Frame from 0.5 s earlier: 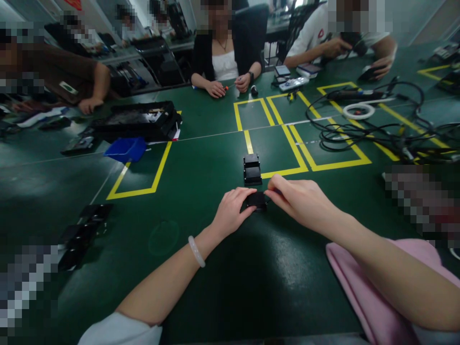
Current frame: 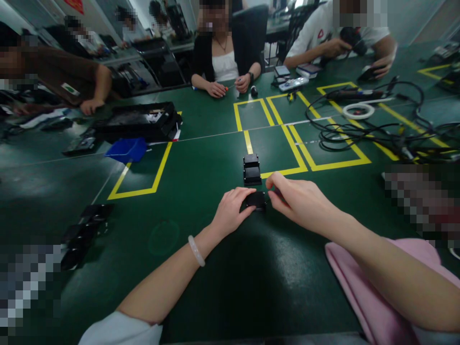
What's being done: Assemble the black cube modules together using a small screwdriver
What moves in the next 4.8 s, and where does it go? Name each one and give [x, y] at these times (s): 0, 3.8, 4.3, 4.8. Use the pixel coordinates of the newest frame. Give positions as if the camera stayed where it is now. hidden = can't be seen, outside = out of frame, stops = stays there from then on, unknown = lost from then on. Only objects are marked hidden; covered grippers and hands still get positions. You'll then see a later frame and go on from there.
black cube module: [81, 233] [81, 233] [90, 225] [98, 216]
black cube module: [97, 212] [97, 212] [105, 205] [113, 198]

